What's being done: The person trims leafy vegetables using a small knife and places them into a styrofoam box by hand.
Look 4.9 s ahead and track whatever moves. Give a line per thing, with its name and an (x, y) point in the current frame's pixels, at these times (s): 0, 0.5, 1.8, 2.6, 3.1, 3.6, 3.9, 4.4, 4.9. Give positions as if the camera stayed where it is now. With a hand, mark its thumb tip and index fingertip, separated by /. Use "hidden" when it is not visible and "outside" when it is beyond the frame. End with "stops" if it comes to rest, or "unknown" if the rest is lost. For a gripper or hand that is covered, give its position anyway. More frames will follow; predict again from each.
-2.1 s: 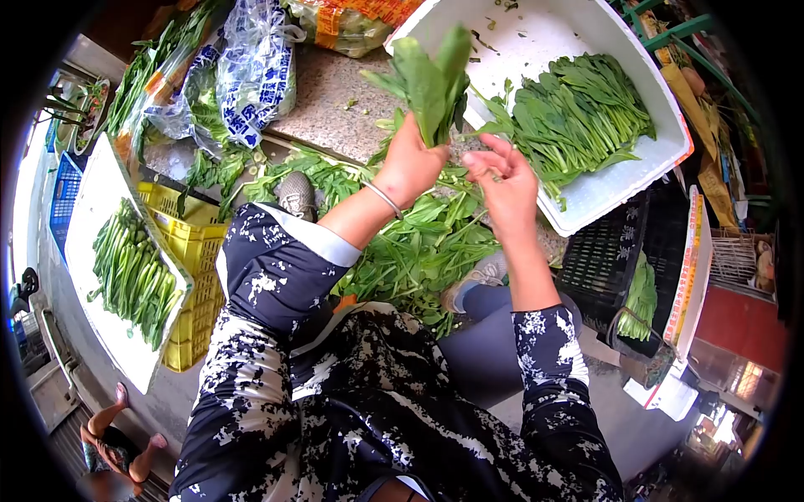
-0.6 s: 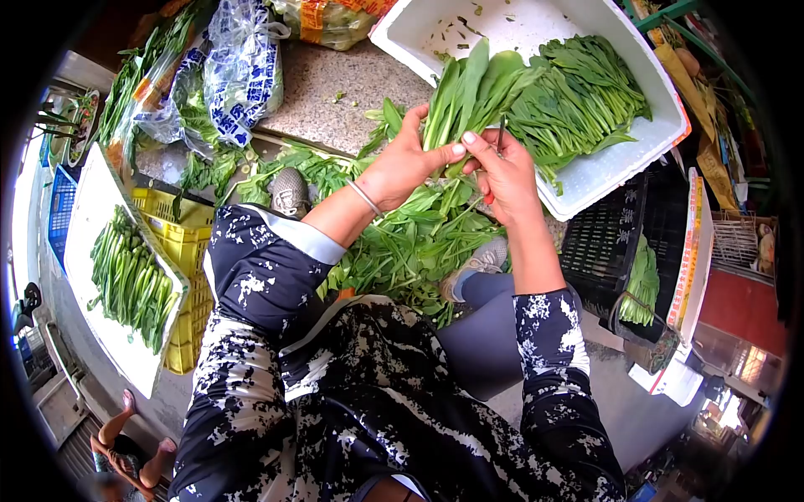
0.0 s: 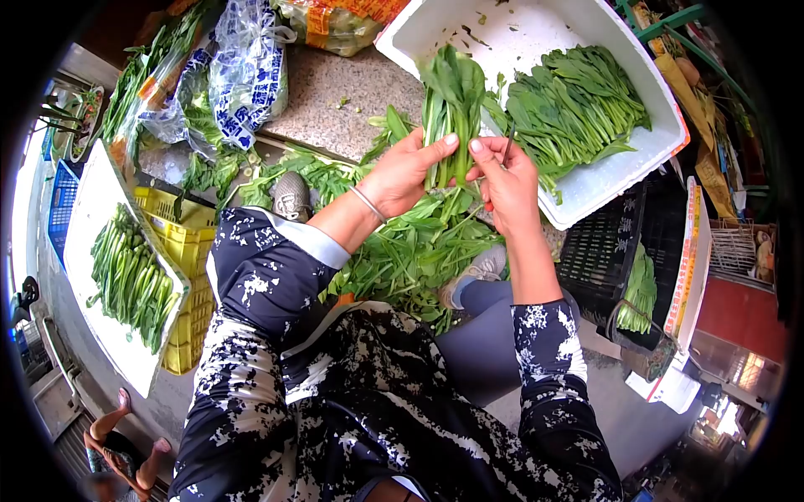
small knife with orange handle: (505, 156) (499, 171) (485, 160) (498, 160) (515, 156) (536, 165) (559, 182) (474, 202) hidden
bunch of leafy greens: (452, 115) (447, 109) (434, 109) (431, 96) (465, 135) (426, 126) (388, 117) (414, 116) (420, 118)
single leafy stalk with pale stem: hidden hidden hidden hidden hidden (493, 143) (534, 167) hidden hidden
left hand: (456, 143)/(458, 135) (456, 146)/(460, 134) (457, 158)/(457, 132) (433, 151)/(424, 123) (477, 191)/(466, 165) (444, 139)/(449, 144) (410, 116)/(418, 120) (435, 123)/(453, 130) (444, 134)/(465, 137)
right hand: (469, 151)/(480, 149) (473, 155)/(484, 140) (452, 165)/(455, 159) (469, 155)/(476, 169) (480, 137)/(492, 132) (533, 131)/(528, 126) (562, 149)/(561, 147) (457, 156)/(459, 153) (455, 155)/(459, 145)

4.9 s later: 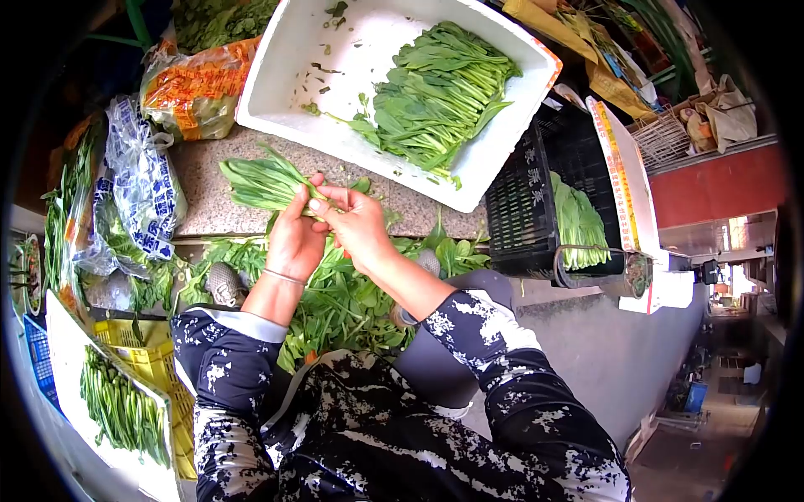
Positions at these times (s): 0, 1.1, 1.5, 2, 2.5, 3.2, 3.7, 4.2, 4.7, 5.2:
small knife with orange handle: hidden hidden (363, 216) (346, 222) (329, 229) (333, 228) (322, 232) hidden hidden hidden
bunch of leafy greens: (274, 183) (304, 233) (313, 234) (299, 241) (297, 246) (290, 254) (292, 254) (300, 241) (301, 236) (314, 237)
left hand: (300, 187)/(322, 179) (329, 231)/(317, 211) (329, 233)/(318, 211) (326, 235)/(320, 207) (322, 242)/(319, 215) (317, 250)/(316, 222) (323, 253)/(317, 241) (324, 250)/(312, 230) (317, 239)/(302, 214) (328, 258)/(319, 222)
right hand: (313, 202)/(318, 189) (349, 209)/(343, 195) (321, 231)/(331, 210) (339, 219)/(333, 199) (326, 243)/(326, 202) (329, 236)/(320, 217) (325, 239)/(317, 215) (332, 226)/(327, 196) (312, 239)/(308, 214) (371, 153)/(392, 137)

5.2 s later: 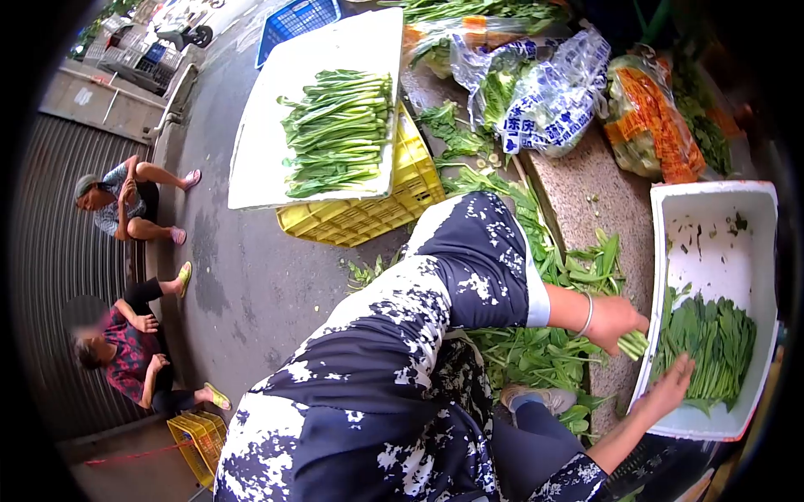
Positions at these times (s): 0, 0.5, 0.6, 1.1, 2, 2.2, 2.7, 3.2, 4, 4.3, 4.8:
small knife with orange handle: hidden (651, 360) (653, 339) hidden hidden (710, 435) (684, 414) (712, 404) (716, 432) (696, 447) (678, 424)
bunch of leafy greens: (624, 336) (613, 266) (582, 161) (358, 68) hidden hidden hidden hidden hidden hidden hidden
left hand: (613, 356)/(635, 335) (625, 302)/(645, 300) (613, 187)/(631, 190) (378, 69)/(374, 56) (616, 401)/(639, 389) (577, 351)/(596, 341) (599, 345)/(620, 336) (587, 339)/(608, 329) (590, 333)/(612, 322) (594, 336)/(616, 324) (596, 331)/(617, 319)
right hand: (686, 355)/(690, 357) (688, 331)/(685, 322) (677, 317)/(674, 308) (628, 320)/(628, 320) (692, 413)/(688, 411) (713, 425)/(712, 422) (687, 406)/(686, 404) (710, 400)/(713, 395) (725, 418)/(726, 410) (707, 433)/(707, 419) (653, 381)/(657, 385)

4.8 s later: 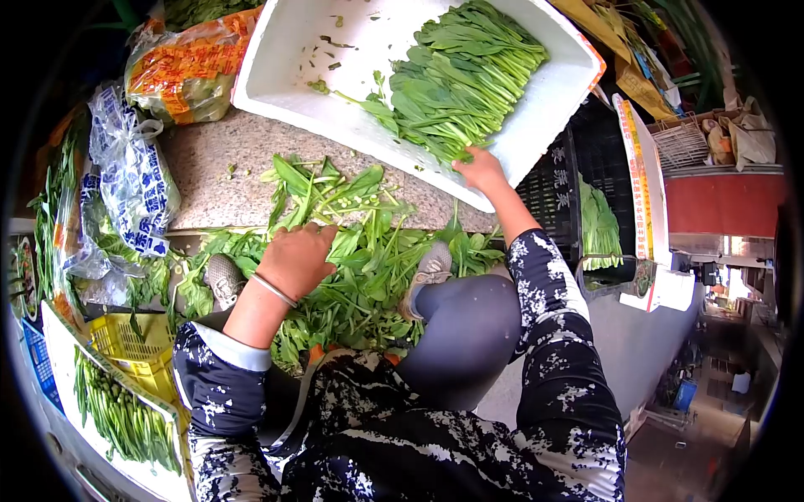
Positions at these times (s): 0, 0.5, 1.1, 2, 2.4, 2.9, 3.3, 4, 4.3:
small knife with orange handle: (521, 166) (480, 176) (465, 140) (488, 155) (442, 182) (376, 198) (397, 189) (373, 176) (353, 185)
bunch of leafy greens: hidden hidden hidden (428, 71) (334, 102) (256, 164) (275, 163) stops
left hand: (328, 269)/(330, 228) (326, 270)/(328, 230) (322, 265)/(318, 232) (348, 254)/(344, 226) (337, 182)/(327, 143) (300, 180)/(335, 151) (286, 211)/(318, 158) (276, 213)/(330, 150) (286, 207)/(326, 167)
right hand: (454, 165)/(465, 156) (456, 165)/(467, 147) (466, 143)/(474, 125) (474, 130)/(460, 133) (418, 171)/(398, 171) (338, 198)/(336, 182) (360, 172)/(355, 168) (338, 182)/(350, 178) (316, 199)/(330, 183)

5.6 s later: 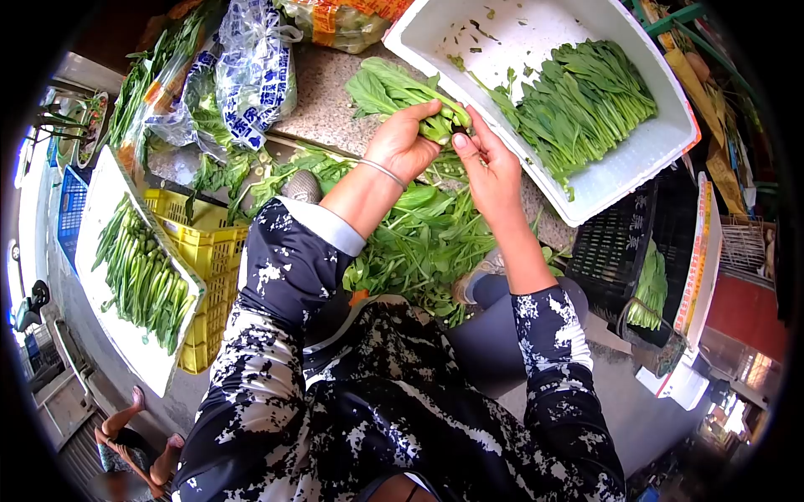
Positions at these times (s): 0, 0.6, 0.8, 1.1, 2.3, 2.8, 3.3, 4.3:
small knife with orange handle: (462, 133) hidden hidden hidden (478, 95) (464, 96) (478, 124) (335, 171)
bunch of leafy greens: (404, 98) (403, 105) (393, 110) (367, 100) (382, 102) (373, 95) (388, 82) (185, 178)
thin stalk with one leaf: hidden (434, 101) (482, 61) (446, 139) hidden hidden hidden hidden
left hand: (434, 101)/(445, 102) (437, 104)/(449, 104) (423, 103)/(432, 103) (386, 82)/(406, 81) (390, 85)/(411, 81) (390, 77)/(410, 74) (436, 96)/(447, 98) (198, 181)/(196, 162)
right hand: (457, 137)/(471, 110) (474, 128)/(466, 118) (508, 118)/(515, 104) (453, 147)/(467, 117) (470, 94)/(487, 70) (461, 103)/(466, 86) (447, 97)/(443, 91) (291, 143)/(294, 124)

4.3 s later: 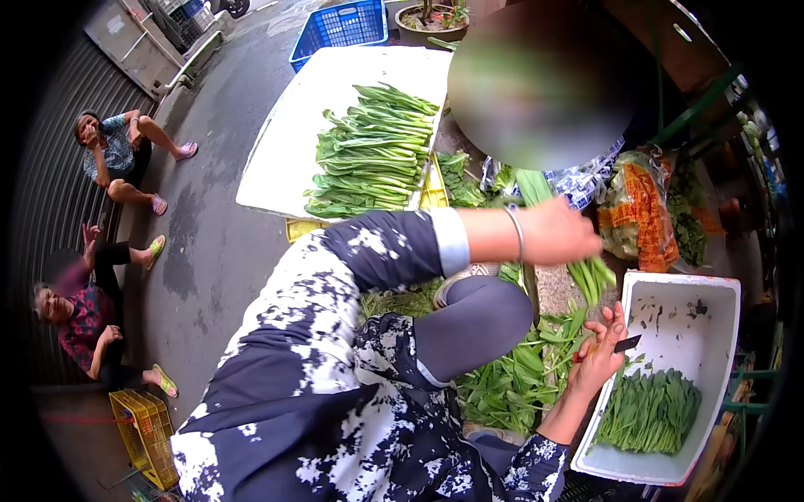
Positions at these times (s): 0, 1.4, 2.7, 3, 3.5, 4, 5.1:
small knife with orange handle: (611, 349) hidden (616, 463) (613, 460) (606, 455) (604, 454) (586, 411)
bunch of leafy greens: hidden hidden (655, 433) (651, 429) (655, 420) (646, 418) (634, 417)
small leafy sprig: hidden hidden hidden hidden (629, 418) (627, 351) (611, 344)
left hand: (567, 251)/(579, 246) (557, 393)/(574, 383) (556, 397)/(571, 387) (553, 399)/(571, 392) (615, 408)/(603, 411) (616, 366)/(615, 367) (616, 368)/(610, 369)
right hand: (621, 323)/(618, 307) (652, 435)/(660, 438) (637, 444)/(631, 440) (636, 441)/(630, 436) (634, 439)/(626, 425) (631, 435)/(621, 424) (616, 389)/(608, 385)

